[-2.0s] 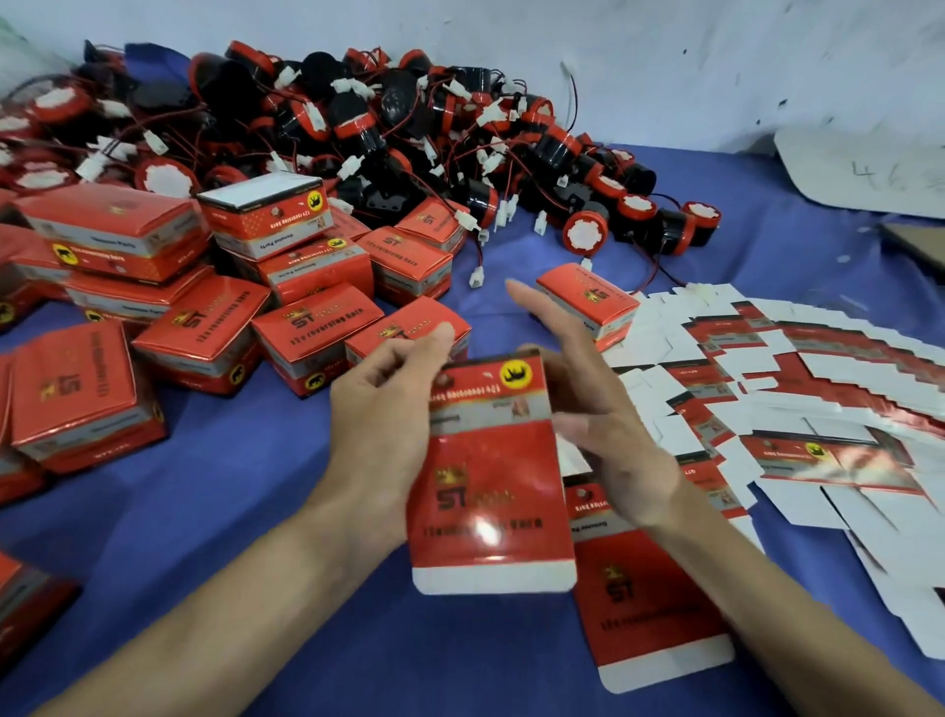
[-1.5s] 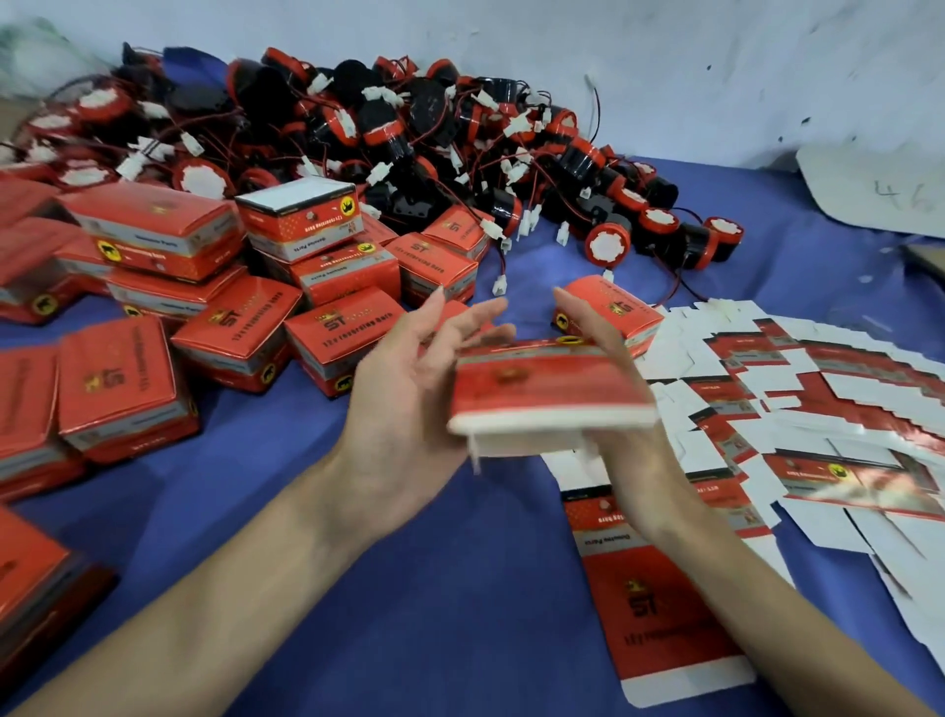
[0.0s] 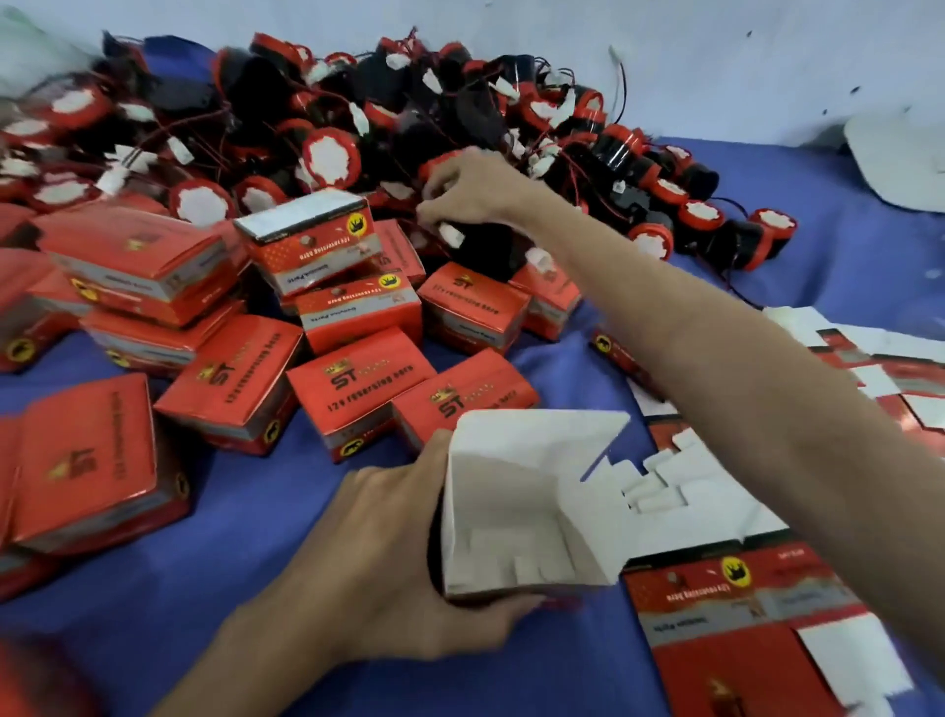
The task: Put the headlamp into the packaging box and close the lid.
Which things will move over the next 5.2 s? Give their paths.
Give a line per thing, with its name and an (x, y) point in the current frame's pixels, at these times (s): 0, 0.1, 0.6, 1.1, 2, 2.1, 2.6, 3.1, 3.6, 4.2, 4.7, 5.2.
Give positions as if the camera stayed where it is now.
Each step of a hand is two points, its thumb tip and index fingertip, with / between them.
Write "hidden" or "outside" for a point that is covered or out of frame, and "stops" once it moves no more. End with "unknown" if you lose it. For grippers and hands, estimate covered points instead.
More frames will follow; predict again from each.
red cardboard packaging box: (524, 517) (522, 512) (474, 411) (483, 473) (523, 475) (520, 475) (521, 481) (514, 470) (510, 468) (529, 463) (510, 474) (518, 470)
red and black headlamp with wire: (484, 245) (509, 271) (711, 423) (735, 472) (735, 472) (735, 472) (682, 409) (662, 422) (508, 484) (517, 489) hidden hidden
left hand: (542, 603)/(506, 429) (538, 589)/(507, 408) (516, 468)/(442, 361) (462, 436)/(407, 350) (506, 479)/(510, 420) (499, 477)/(498, 424) (501, 481)/(501, 427) (505, 477)/(492, 408) (474, 487)/(490, 392) (536, 467)/(507, 419) (562, 493)/(493, 417) (553, 536)/(497, 432)
right hand: (422, 214)/(425, 207) (473, 229)/(468, 216) (683, 358)/(657, 361) (543, 322)/(574, 245) (431, 582)/(438, 585) (445, 664)/(430, 605) (648, 402)/(655, 374) (717, 475)/(649, 331) (529, 458)/(475, 386) (625, 409)/(641, 420) (472, 435)/(483, 443) (493, 463)/(492, 461)

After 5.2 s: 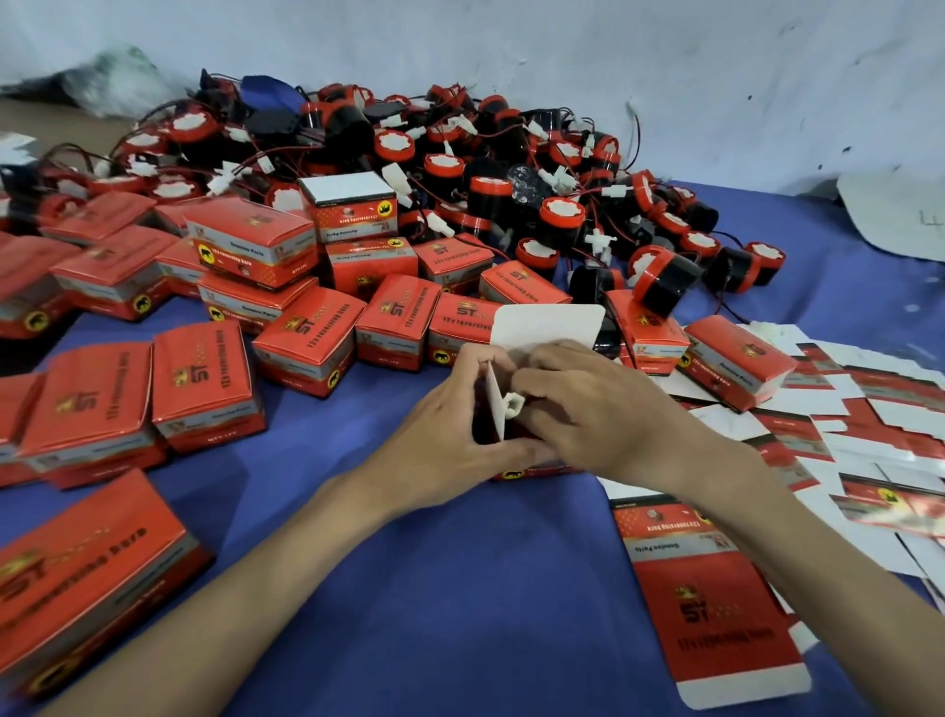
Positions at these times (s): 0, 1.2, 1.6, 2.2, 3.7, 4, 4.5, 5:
red cardboard packaging box: (534, 407) (546, 397) (546, 413) (556, 418) (546, 431) (535, 433) (529, 438) (522, 440)
left hand: (560, 448)/(520, 373) (539, 367)/(488, 270) (534, 389)/(538, 338) (557, 416)/(564, 367) (542, 445)/(550, 395) (536, 446)/(550, 400) (541, 469)/(540, 392) (548, 459)/(547, 394)
right hand: (514, 402)/(513, 407) (524, 461)/(502, 456) (600, 409)/(562, 408) (581, 401)/(564, 364) (566, 429)/(556, 397) (563, 429)/(563, 402) (551, 427)/(553, 416) (548, 435)/(545, 417)

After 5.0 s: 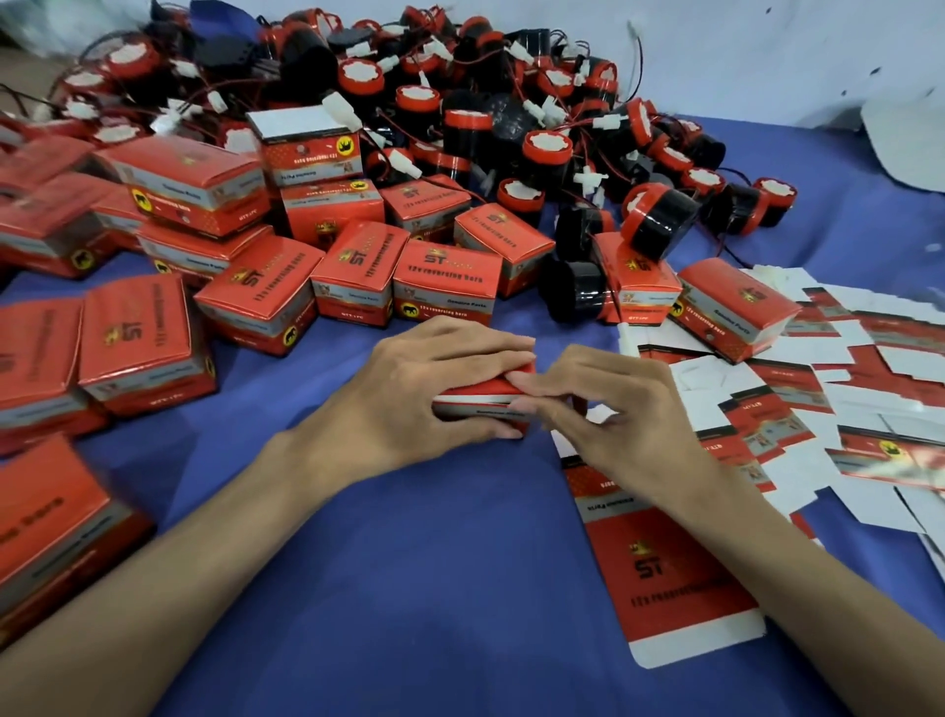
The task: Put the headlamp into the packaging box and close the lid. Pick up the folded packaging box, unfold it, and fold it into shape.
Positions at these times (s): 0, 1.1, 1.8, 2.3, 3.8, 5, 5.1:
red cardboard packaging box: (484, 396) (483, 401) (321, 368) stops
red cardboard packaging box: (657, 532) (657, 532) (655, 522) (600, 444) (540, 429) (528, 478) (525, 474)
left hand: (520, 416)/(520, 346) (506, 401)/(526, 340) (573, 402)/(545, 385) (541, 331)/(524, 365) (505, 302)/(473, 220) (491, 349)/(558, 283) (496, 352)/(562, 290)
right hand: (519, 390)/(515, 371) (524, 391)/(521, 386) (553, 511)/(557, 348) (580, 370)/(600, 281) (567, 373)/(569, 309) (549, 384)/(488, 371) (558, 364)/(493, 362)

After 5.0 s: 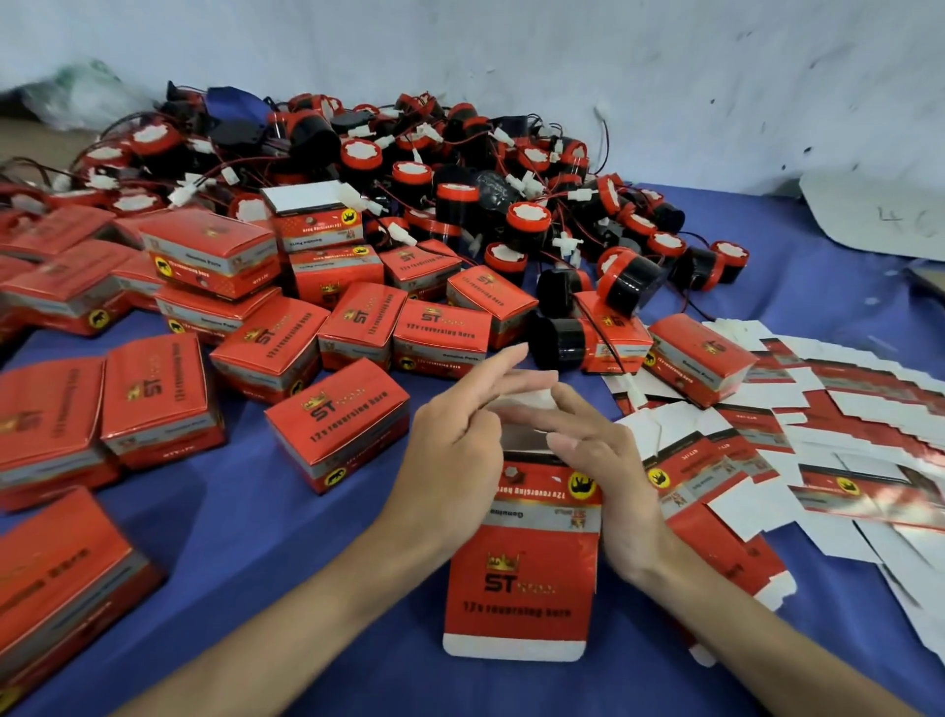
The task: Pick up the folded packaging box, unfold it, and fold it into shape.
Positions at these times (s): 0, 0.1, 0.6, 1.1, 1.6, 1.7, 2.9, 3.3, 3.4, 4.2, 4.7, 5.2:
red cardboard packaging box: (524, 517) (521, 514) (525, 511) (534, 516) (530, 485) (522, 494) (537, 459) (548, 458) (549, 454) (524, 463) (538, 456) (571, 468)
left hand: (486, 401)/(543, 342) (490, 403)/(547, 348) (502, 383)/(483, 315) (519, 412)/(516, 379) (538, 409)/(515, 394) (521, 410)/(507, 406) (536, 427)/(500, 448) (552, 433)/(520, 450) (561, 439)/(526, 432) (534, 446)/(484, 470) (534, 430)/(524, 408) (569, 534)/(584, 403)
right hand: (538, 432)/(483, 421) (546, 414)/(488, 413) (572, 401)/(534, 416) (584, 399)/(543, 431) (569, 409)/(531, 383) (546, 416)/(513, 400) (573, 413)/(516, 381) (587, 426)/(546, 386) (579, 424)/(547, 376) (548, 472)/(520, 376) (555, 451)/(536, 365) (593, 357)/(530, 415)

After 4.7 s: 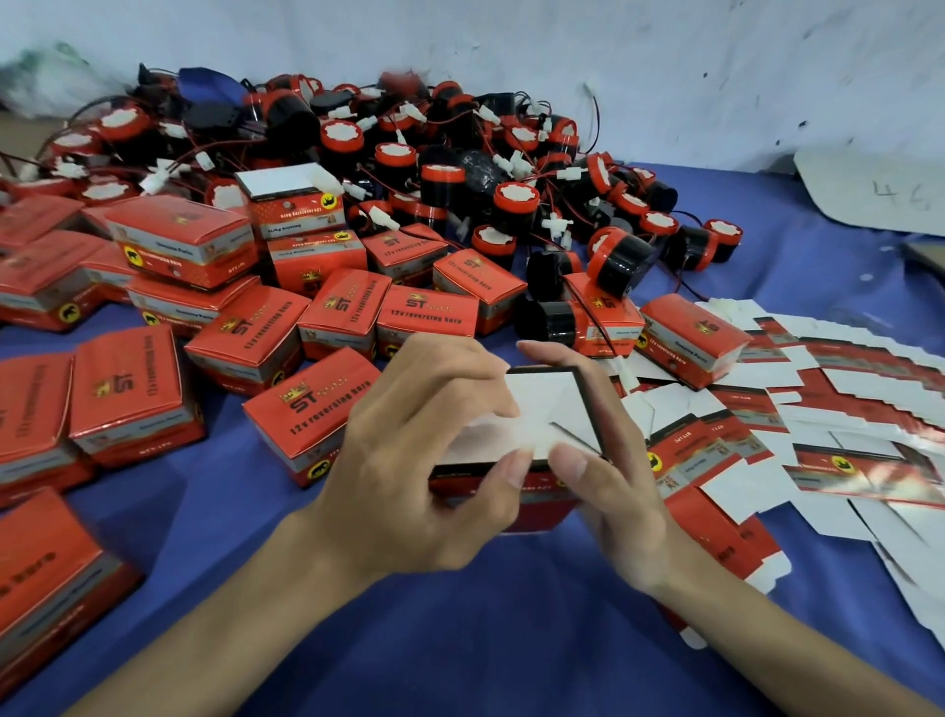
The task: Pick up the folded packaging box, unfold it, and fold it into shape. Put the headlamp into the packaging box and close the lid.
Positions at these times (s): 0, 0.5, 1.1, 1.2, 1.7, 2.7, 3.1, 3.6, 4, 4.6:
red cardboard packaging box: (520, 444) (553, 454) (485, 394) (487, 410) (505, 418) (493, 399) (480, 394) (494, 408) (490, 403) (485, 380)
red and black headlamp with wire: (548, 322) (548, 322) (548, 322) (548, 322) (548, 322) (560, 322) (629, 260) (507, 328) (484, 341) (479, 386)
left hand: (518, 416)/(509, 394) (556, 523)/(571, 386) (481, 376)/(479, 344) (477, 378)/(484, 353) (480, 404)/(489, 387) (475, 379)/(476, 350) (462, 369)/(460, 341) (445, 346)/(479, 341) (433, 361)/(467, 325) (490, 368)/(461, 333)
right hand: (541, 437)/(521, 349) (580, 339)/(517, 401) (505, 452)/(516, 339) (509, 443)/(511, 349) (533, 402)/(517, 373) (541, 345)/(545, 274) (561, 298)/(604, 207) (457, 367)/(521, 283) (454, 400)/(495, 289) (525, 376)/(489, 345)

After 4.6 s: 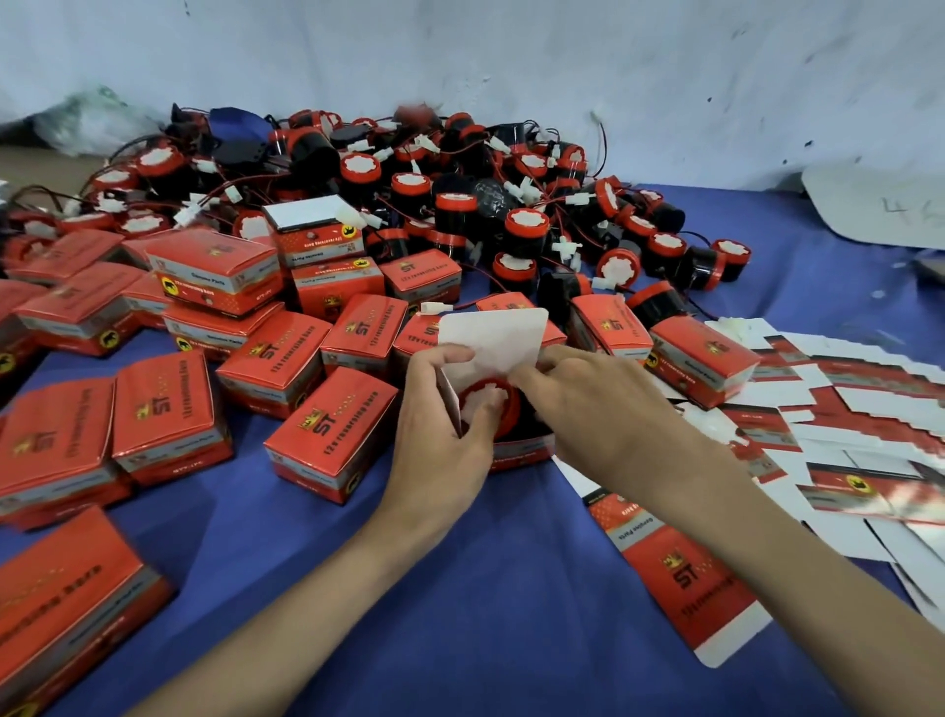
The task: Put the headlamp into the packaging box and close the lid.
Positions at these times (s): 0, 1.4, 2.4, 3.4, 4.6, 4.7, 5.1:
red cardboard packaging box: (499, 402) (520, 396) (521, 404) (520, 410) (525, 428) stops
red and black headlamp with wire: (493, 408) hidden hidden hidden (527, 440) (527, 440) hidden
left hand: (503, 390)/(476, 357) (438, 382)/(423, 373) (452, 382)/(444, 355) (464, 415)/(463, 334) (515, 405)/(520, 390) (516, 402)/(520, 384) (521, 419)/(527, 369)
right hand: (537, 398)/(502, 368) (485, 406)/(493, 437) (488, 405)/(472, 409) (480, 472)/(482, 464) (599, 350)/(578, 316) (577, 367)/(555, 350) (553, 416)/(542, 382)

